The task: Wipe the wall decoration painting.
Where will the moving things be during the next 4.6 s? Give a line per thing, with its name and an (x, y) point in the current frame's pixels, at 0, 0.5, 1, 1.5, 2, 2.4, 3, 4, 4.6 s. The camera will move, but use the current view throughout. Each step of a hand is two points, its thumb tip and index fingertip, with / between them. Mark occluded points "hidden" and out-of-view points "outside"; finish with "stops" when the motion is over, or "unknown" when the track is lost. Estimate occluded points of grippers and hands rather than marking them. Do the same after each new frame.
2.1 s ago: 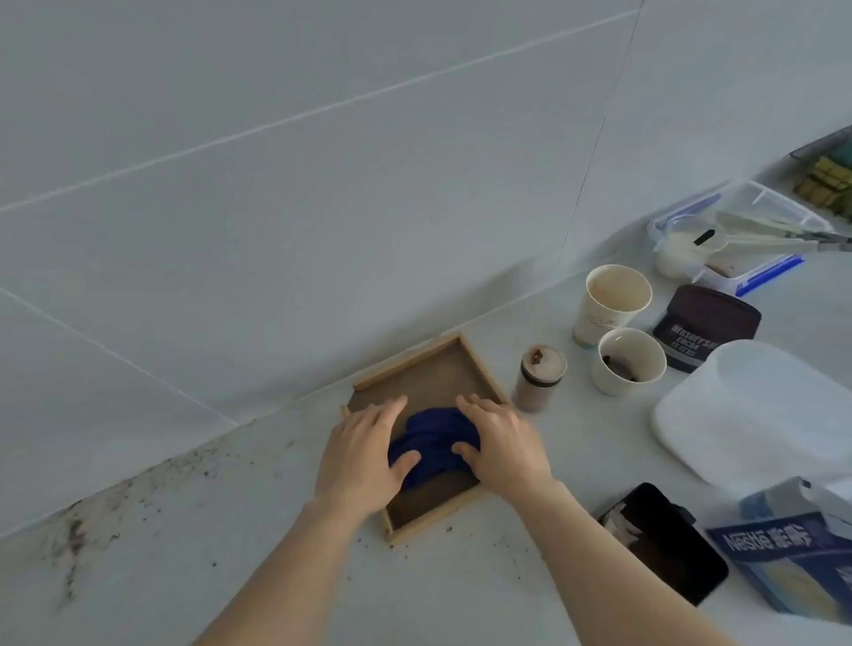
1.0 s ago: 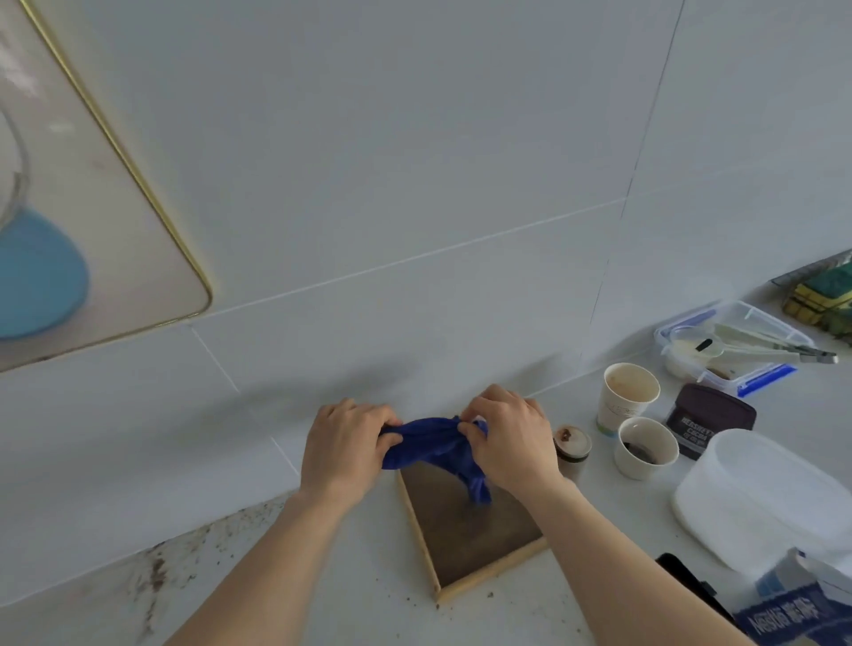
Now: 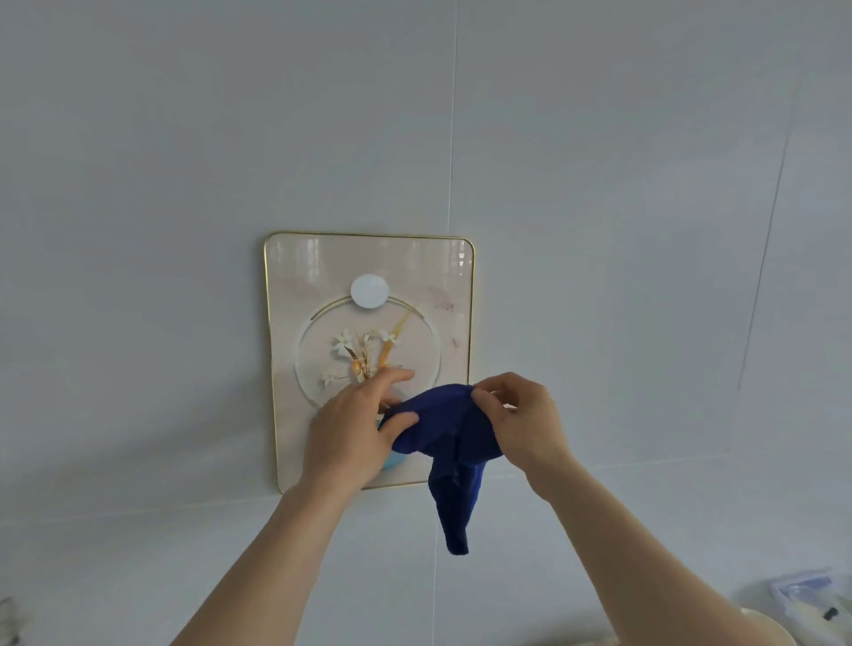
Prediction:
dark blue rag: (450, 437) (447, 444) (467, 325) (441, 347) (445, 382) (459, 453) (438, 292) (445, 314) (468, 420)
left hand: (412, 411)/(412, 373) (443, 394)/(449, 370) (417, 355)/(406, 313) (407, 352)/(398, 312) (406, 351)/(398, 312) (407, 352)/(399, 313) (407, 353)/(399, 312) (406, 354)/(397, 312) (399, 351)/(399, 314)
right hand: (481, 393)/(473, 397) (446, 391)/(438, 391) (480, 339)/(479, 295) (442, 344)/(456, 318) (448, 384)/(452, 361) (466, 465)/(456, 438) (459, 270)/(461, 253) (447, 331)/(437, 306) (476, 385)/(460, 384)

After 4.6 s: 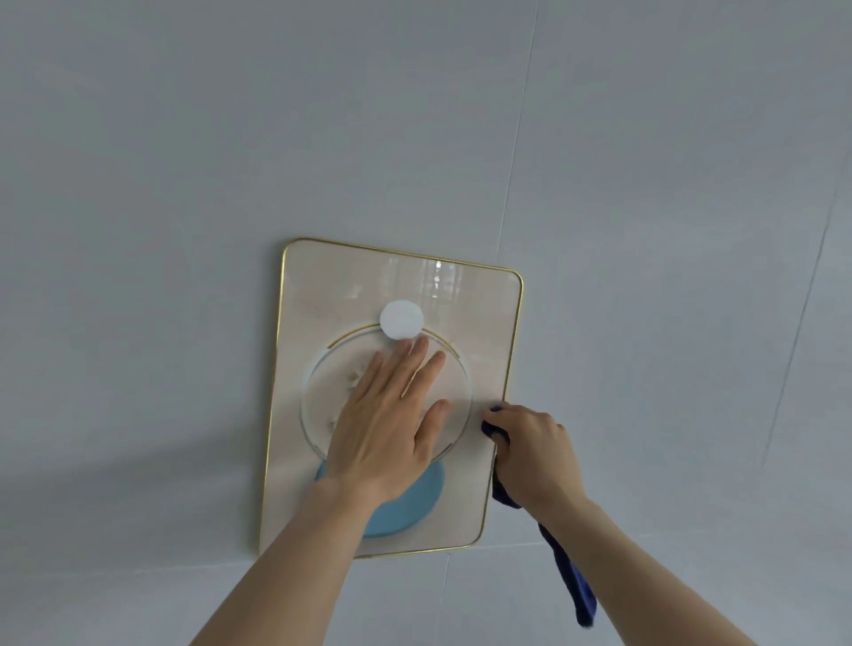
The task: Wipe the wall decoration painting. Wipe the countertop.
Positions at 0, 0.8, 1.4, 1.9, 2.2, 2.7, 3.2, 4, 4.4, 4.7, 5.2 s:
dark blue rag: (513, 490) (415, 320) (370, 323) (374, 367) (419, 389) (436, 414) outside outside outside outside outside
left hand: (438, 399)/(437, 351) (289, 343)/(266, 292) (282, 345)/(259, 295) (295, 353)/(268, 297) (299, 357)/(280, 300) (298, 354)/(280, 304) (358, 506)/(344, 456) outside outside outside outside
right hand: (516, 444)/(496, 440) (358, 301)/(359, 265) (295, 310)/(291, 272) (302, 359)/(290, 329) (341, 375)/(339, 346) (394, 390)/(383, 375) (453, 428)/(442, 411) outside outside outside outside

